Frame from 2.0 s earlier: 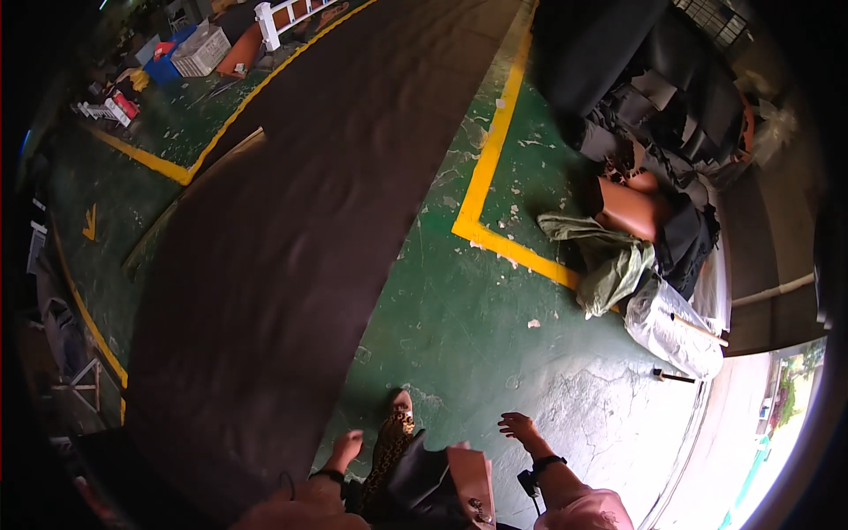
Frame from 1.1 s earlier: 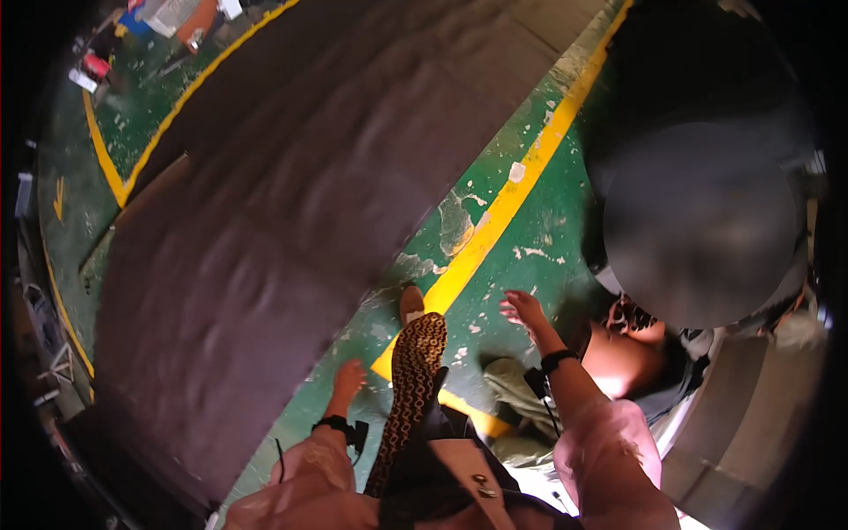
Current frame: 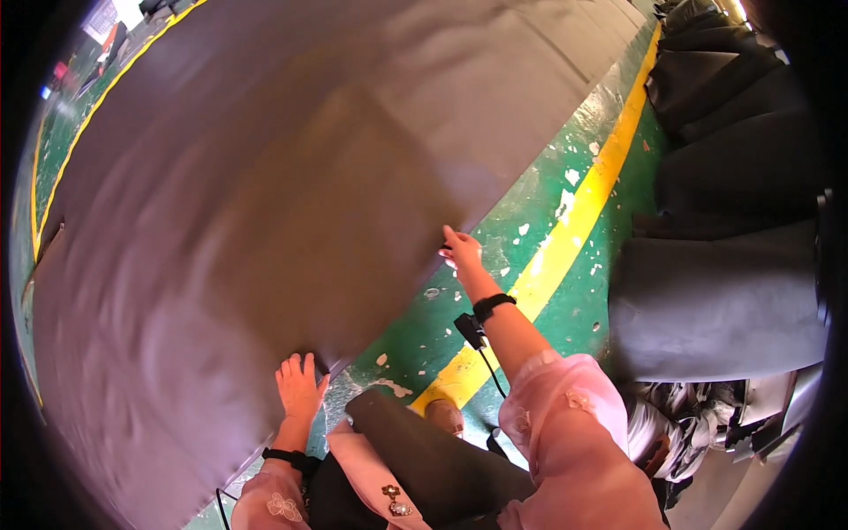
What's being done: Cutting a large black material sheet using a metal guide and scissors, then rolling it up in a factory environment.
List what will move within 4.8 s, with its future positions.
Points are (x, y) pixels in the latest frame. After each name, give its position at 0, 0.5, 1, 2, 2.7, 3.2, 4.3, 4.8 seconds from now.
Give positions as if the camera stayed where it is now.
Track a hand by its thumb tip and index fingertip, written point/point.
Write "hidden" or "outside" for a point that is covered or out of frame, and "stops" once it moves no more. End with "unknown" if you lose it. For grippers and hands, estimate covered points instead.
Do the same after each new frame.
large black material sheet: (292, 185) (311, 159) (321, 157) (324, 155) (324, 168) (281, 279) (224, 329) (207, 335)
left hand: (326, 377)/(310, 356) (339, 362)/(329, 341) (371, 328)/(363, 306) (392, 303)/(388, 286) (394, 309)/(390, 289) (343, 378)/(337, 357) (252, 443)/(259, 448) (187, 486)/(190, 483)
right hand: (447, 226)/(449, 233) (463, 200)/(469, 206) (472, 207)/(473, 214) (475, 205)/(472, 211) (500, 185)/(498, 196) (470, 213)/(474, 215) (396, 306)/(400, 312) (407, 313)/(399, 307)

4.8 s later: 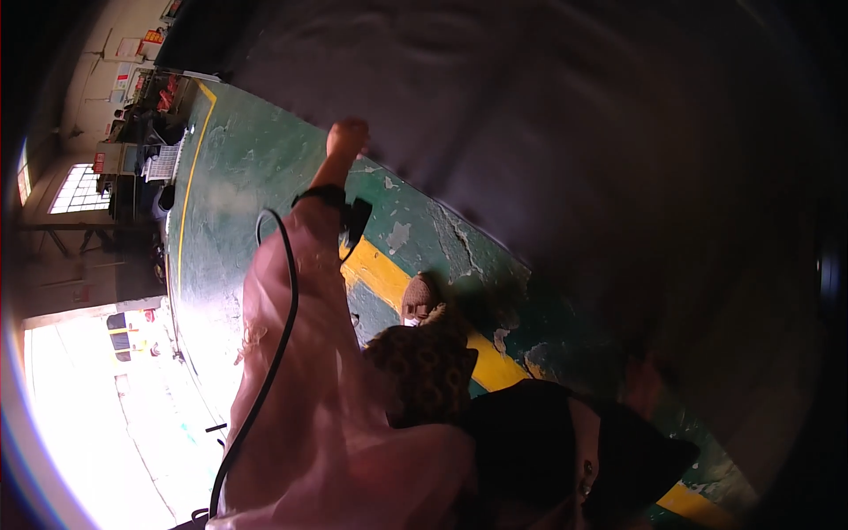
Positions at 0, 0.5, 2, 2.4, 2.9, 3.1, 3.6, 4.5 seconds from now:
large black material sheet: (583, 146) (544, 114) (494, 61) stops
left hand: (367, 128)/(373, 132) (409, 170)/(404, 183) (382, 141)/(377, 132) (416, 93)/(409, 73) (518, 140)/(527, 115) (461, 129)/(456, 103) (480, 237)/(486, 222) unknown
right hand: (639, 368)/(640, 357) (648, 366)/(649, 353) (482, 210)/(491, 170) (605, 200)/(626, 185) (609, 280)/(647, 267) (603, 261)/(635, 232) (637, 273)/(644, 260) (189, 313)/(238, 300)

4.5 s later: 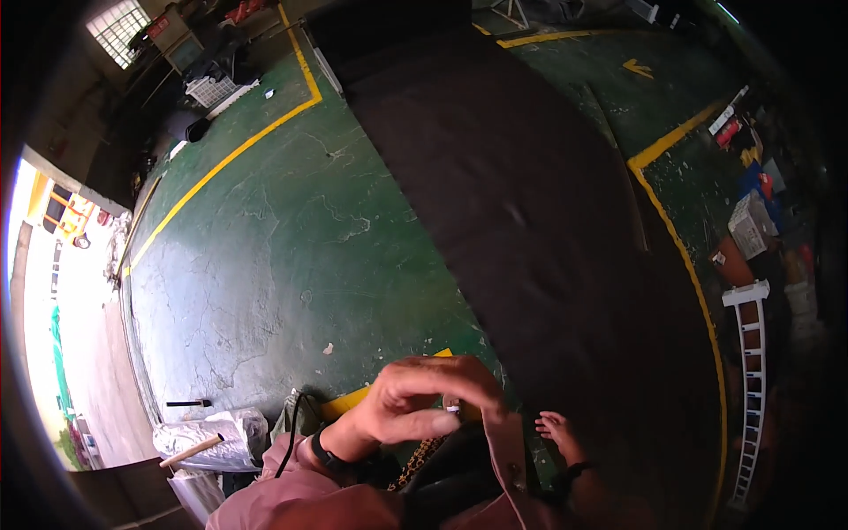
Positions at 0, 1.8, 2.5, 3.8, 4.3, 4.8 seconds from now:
left hand: (455, 425)/(493, 407) outside outside (472, 13)/(473, 15) (526, 6)/(526, 8) (569, 9)/(568, 9)
right hand: (544, 418)/(541, 415) (392, 135)/(395, 141) (350, 122)/(353, 129) (476, 27)/(473, 36) (500, 10)/(498, 12) outside

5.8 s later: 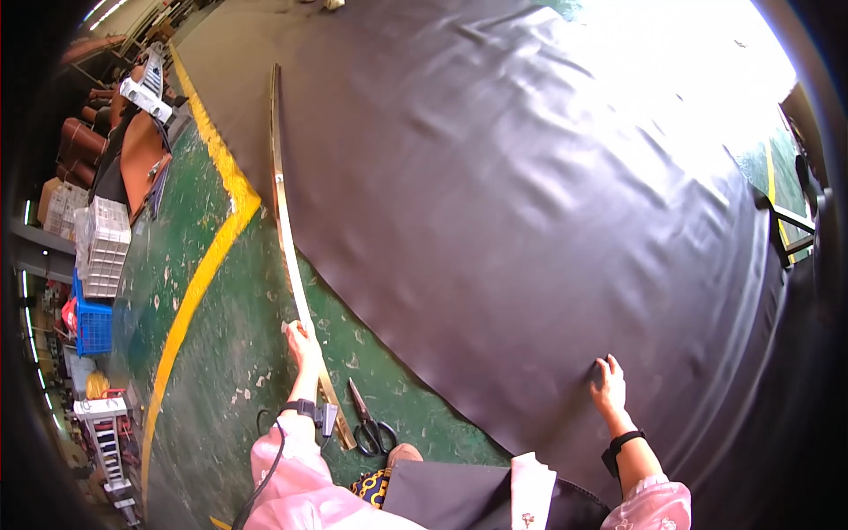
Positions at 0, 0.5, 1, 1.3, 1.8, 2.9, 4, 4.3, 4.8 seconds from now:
long gold metal guide bar: (286, 252) (366, 201) (493, 189) (544, 229) (619, 297) (476, 227) (659, 367) (662, 366) (626, 382)
left hand: (309, 323)/(302, 327) (365, 279)/(353, 273) (482, 252)/(471, 242) (527, 282)/(519, 271) (569, 352)/(567, 339) (453, 352)/(446, 341) (625, 415)/(633, 392) (628, 423)/(638, 400) (619, 419)/(628, 390)
right hand: (593, 384)/(601, 360) (586, 392)/(601, 367) (578, 425)/(586, 404) unknown

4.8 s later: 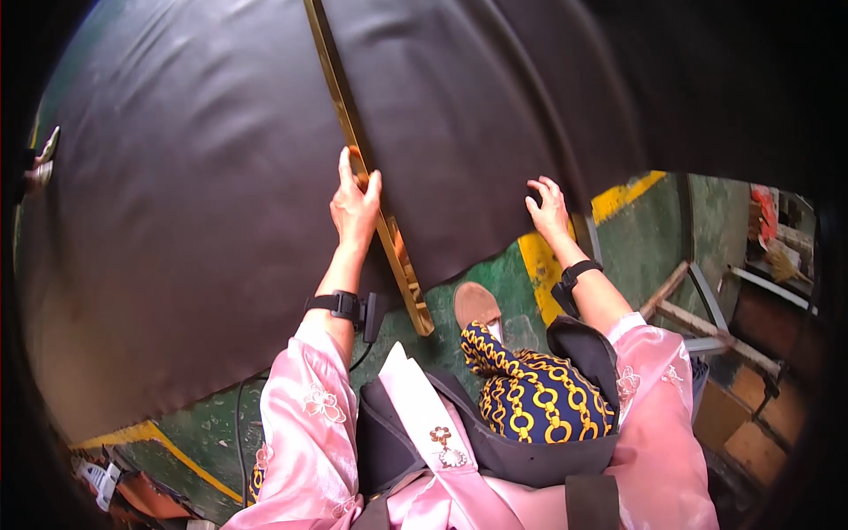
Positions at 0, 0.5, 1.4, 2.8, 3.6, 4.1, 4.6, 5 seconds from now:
large black material sheet: (292, 172) (286, 177) (327, 187) (255, 160) (255, 160) (255, 160) (255, 160) (289, 170)
long gold metal guide bar: (352, 139) (389, 191) (534, 75) (405, 111) (330, 120) (519, 113) stops
black-handled scissors: (280, 425) (280, 425) (280, 425) (280, 425) (291, 412) (298, 411) (309, 409) (446, 320)
left hand: (378, 176)/(344, 151) (442, 243)/(442, 211) (442, 182)/(447, 158) (381, 341)/(368, 321) (300, 421)/(296, 424) (317, 420)/(303, 425) (336, 417)/(328, 421) (470, 362)/(461, 338)
right hand: (527, 202)/(534, 183) (542, 193)/(542, 206) (525, 222)/(522, 225) (440, 194)/(443, 155) (452, 167)/(455, 140) (541, 237)/(537, 227) (536, 216)/(531, 220) (525, 203)/(520, 208)

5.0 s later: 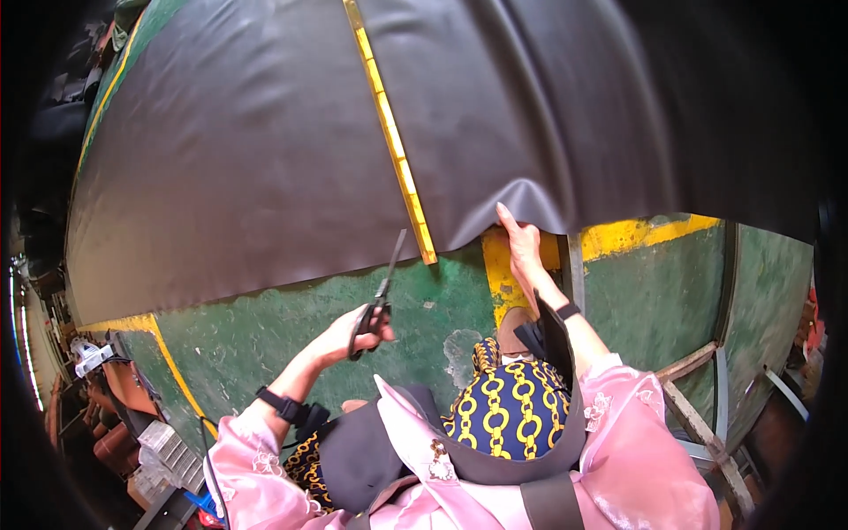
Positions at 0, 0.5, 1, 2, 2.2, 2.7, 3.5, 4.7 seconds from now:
large black material sheet: (331, 146) (324, 157) (327, 152) (325, 113) (327, 118) (330, 124) (331, 136) (337, 139)
black-handled scissors: (380, 299) (462, 299) (458, 280) (462, 283) (463, 286) (460, 278) (458, 261) (450, 225)
left hand: (379, 343)/(387, 321) (469, 341)/(480, 310) (471, 317)/(474, 287) (478, 318)/(474, 292) (480, 317)/(476, 293) (478, 309)/(472, 282) (473, 301)/(465, 275) (459, 268)/(450, 248)
right hand: (500, 208)/(500, 214) (493, 208)/(493, 218) (464, 234)/(467, 233) (464, 243)/(468, 241) (464, 247)/(469, 244) (465, 249)/(467, 248) (465, 253)/(464, 255) (466, 259)/(462, 240)

